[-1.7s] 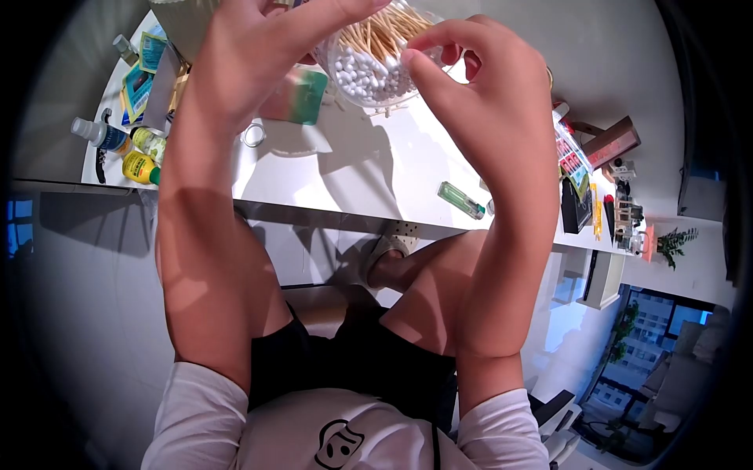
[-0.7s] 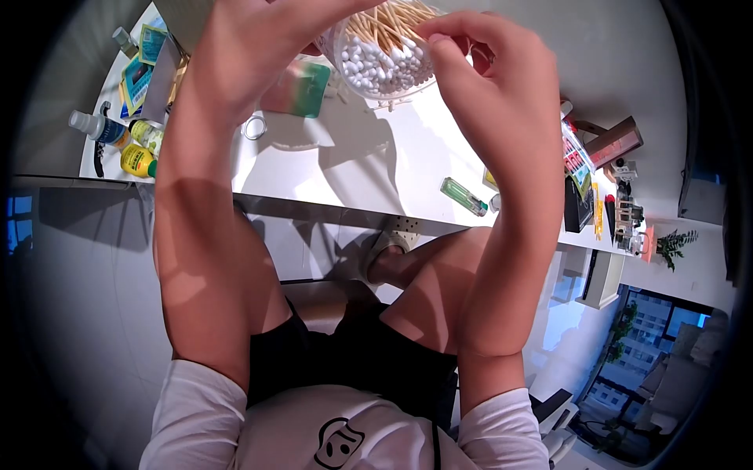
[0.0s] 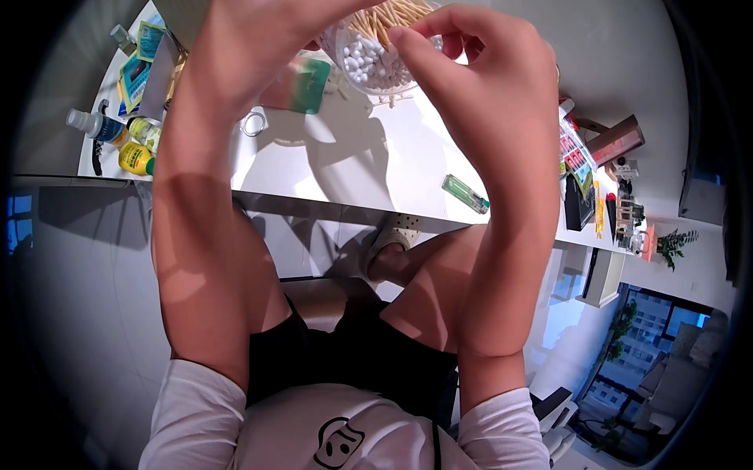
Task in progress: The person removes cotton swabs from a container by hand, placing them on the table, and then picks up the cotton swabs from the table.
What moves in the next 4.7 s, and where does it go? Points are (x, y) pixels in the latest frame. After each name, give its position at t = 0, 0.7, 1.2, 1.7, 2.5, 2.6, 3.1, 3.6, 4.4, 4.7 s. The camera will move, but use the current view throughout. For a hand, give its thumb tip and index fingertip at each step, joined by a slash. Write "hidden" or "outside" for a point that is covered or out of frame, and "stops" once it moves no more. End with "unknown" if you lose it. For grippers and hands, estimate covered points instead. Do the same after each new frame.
clear round cotton swab container: (382, 40) (385, 39) (384, 41) (366, 45) (384, 20) (383, 20) (381, 15) (367, 22) (374, 15) (381, 15)
few cotton swabs: hidden hidden hidden hidden hidden hidden (403, 82) (403, 82) (392, 97) (398, 100)
right hand: (409, 50)/(427, 53) (429, 57)/(455, 60) (425, 41)/(437, 29) (401, 31)/outside (384, 83)/(398, 89) (386, 84)/(397, 89) (540, 22)/(537, 4) outside (399, 87)/(412, 95) (403, 91)/(412, 103)

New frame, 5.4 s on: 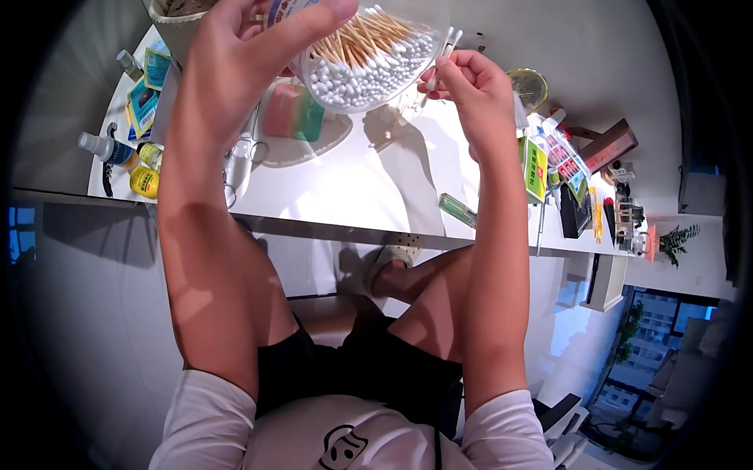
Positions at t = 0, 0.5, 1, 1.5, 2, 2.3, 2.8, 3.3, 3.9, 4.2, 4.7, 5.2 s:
clear round cotton swab container: (367, 51) (373, 51) (377, 67) (361, 70) (376, 62) (373, 66) (369, 68) (371, 65) (372, 68) (371, 71) stops
few cotton swabs: (442, 61) (451, 77) (412, 40) (406, 28) (424, 39) (419, 35) (410, 29) hidden hidden hidden hidden hidden
left hand: (324, 7)/outside (327, 11)/outside (350, 25)/(328, 8) (349, 27)/(326, 8) (369, 19)/(332, 2) (382, 24)/outside (381, 20)/outside (374, 15)/outside (398, 24)/outside (399, 24)/outside (393, 25)/outside (401, 32)/outside
right hand: (437, 58)/(431, 66) (441, 56)/(432, 61) (422, 42)/(420, 49) (416, 35)/(428, 37) (436, 45)/(440, 40) (413, 53)/(421, 49) (428, 38)/(440, 41) (410, 92)/(414, 56) (406, 82)/(417, 74) (412, 71)/(420, 70) (407, 64)/(412, 51) (418, 67)/(421, 59)

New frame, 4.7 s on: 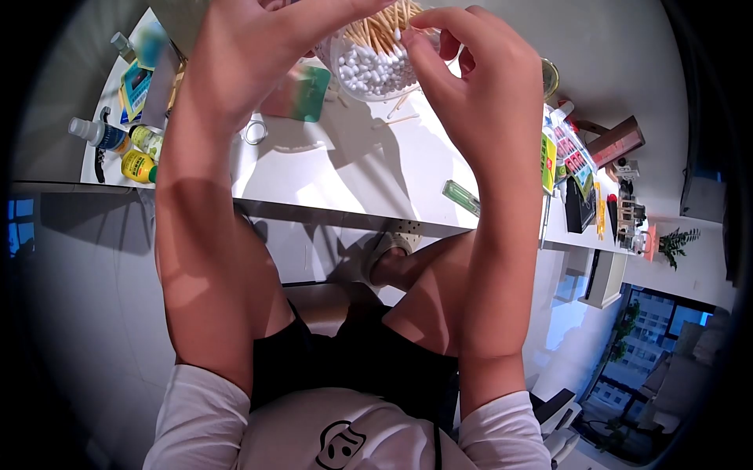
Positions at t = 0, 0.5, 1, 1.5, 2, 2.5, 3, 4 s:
clear round cotton swab container: (376, 45) (379, 46) (374, 46) (386, 43) (380, 43) (384, 44) (377, 36) (372, 27)
single cotton swab: (402, 119) (402, 119) (402, 119) (402, 119) (402, 119) (402, 119) (394, 122) (409, 27)
left hand: outside (417, 1)/outside (421, 1)/outside outside outside outside outside outside
right hand: (419, 40)/(425, 27) (431, 44)/(435, 35) (417, 57)/(406, 32) (458, 31)/(461, 18) (427, 42)/(431, 32) (449, 36)/(453, 28) (420, 115)/(423, 102) (429, 38)/(429, 33)

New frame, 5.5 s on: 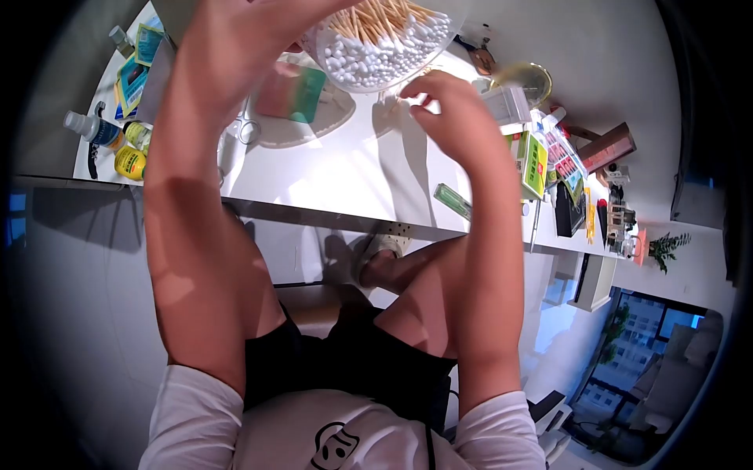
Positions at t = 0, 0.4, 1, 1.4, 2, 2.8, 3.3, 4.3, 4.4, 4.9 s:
clear round cotton swab container: (381, 35) (387, 32) (390, 18) (389, 15) (384, 17) (369, 23) (381, 31) stops
handful of cotton swabs: (419, 73) (419, 73) hidden hidden hidden (412, 79) (417, 87) (457, 78) (457, 75) (420, 99)
right hand: (416, 108)/(405, 97) (491, 58)/(483, 41) (316, 148)/(350, 50) (327, 130)/(340, 49) (337, 114)/(333, 54) (432, 93)/(422, 62) (421, 97)/(427, 90) (451, 65)/(443, 56) (455, 59)/(451, 66) (406, 62)/(417, 97)

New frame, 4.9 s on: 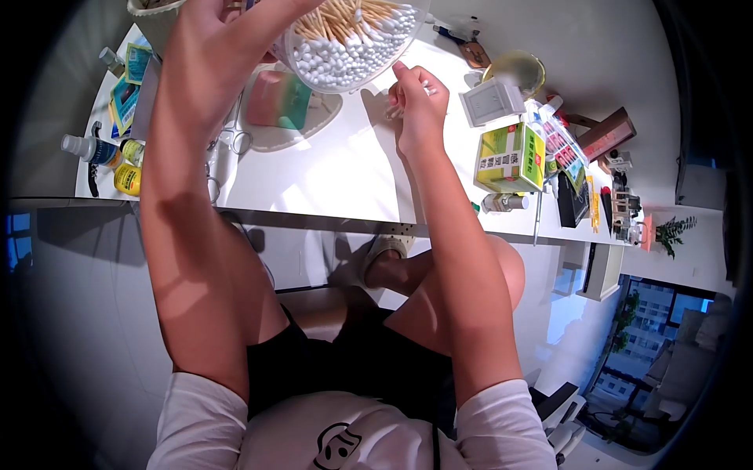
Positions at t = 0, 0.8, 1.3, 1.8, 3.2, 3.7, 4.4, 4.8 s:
clear round cotton swab container: (351, 35) (352, 40) (352, 41) (345, 43) (373, 55) (376, 59) (366, 59) (370, 50)
handful of cotton swabs: (409, 98) (402, 105) (401, 105) (397, 106) (508, 76) (444, 67) (370, 67) hidden
right hand: (392, 61)/(405, 95) (405, 56)/(408, 97) (417, 56)/(404, 91) (403, 64)/(402, 96) (442, 91)/(488, 84) (344, 137)/(323, 116) (377, 99)/(348, 67) (421, 107)/(420, 74)

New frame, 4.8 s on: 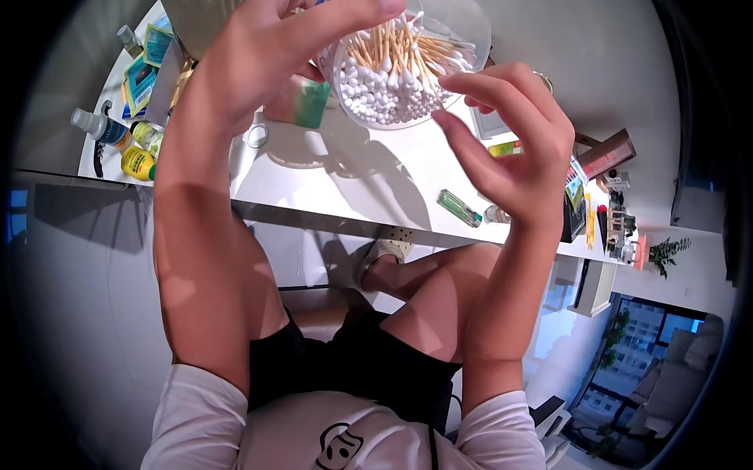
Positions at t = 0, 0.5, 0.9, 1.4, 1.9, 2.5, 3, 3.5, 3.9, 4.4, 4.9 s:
clear round cotton swab container: (402, 59) (409, 61) (394, 59) (398, 58) (408, 68) (399, 76) (391, 74) (397, 71) (397, 66) (385, 73) (390, 75)
left hand: (404, 1)/(364, 11) outside/(374, 8) outside outside (371, 14)/(350, 6) (433, 34)/(387, 13) (413, 23)/(360, 15) (412, 11)/(373, 0) outside/(369, 5) (414, 28)/(367, 16) (441, 23)/(389, 0)
right hand: (443, 118)/(446, 87) (437, 124)/(455, 101) (419, 166)/(431, 170) (505, 56)/(508, 53) (457, 47)/(501, 19) (413, 62)/(403, 49) (415, 86)/(403, 57) (446, 79)/(446, 59) (452, 70)/(452, 51) (410, 73)/(412, 42) (416, 79)/(410, 57)

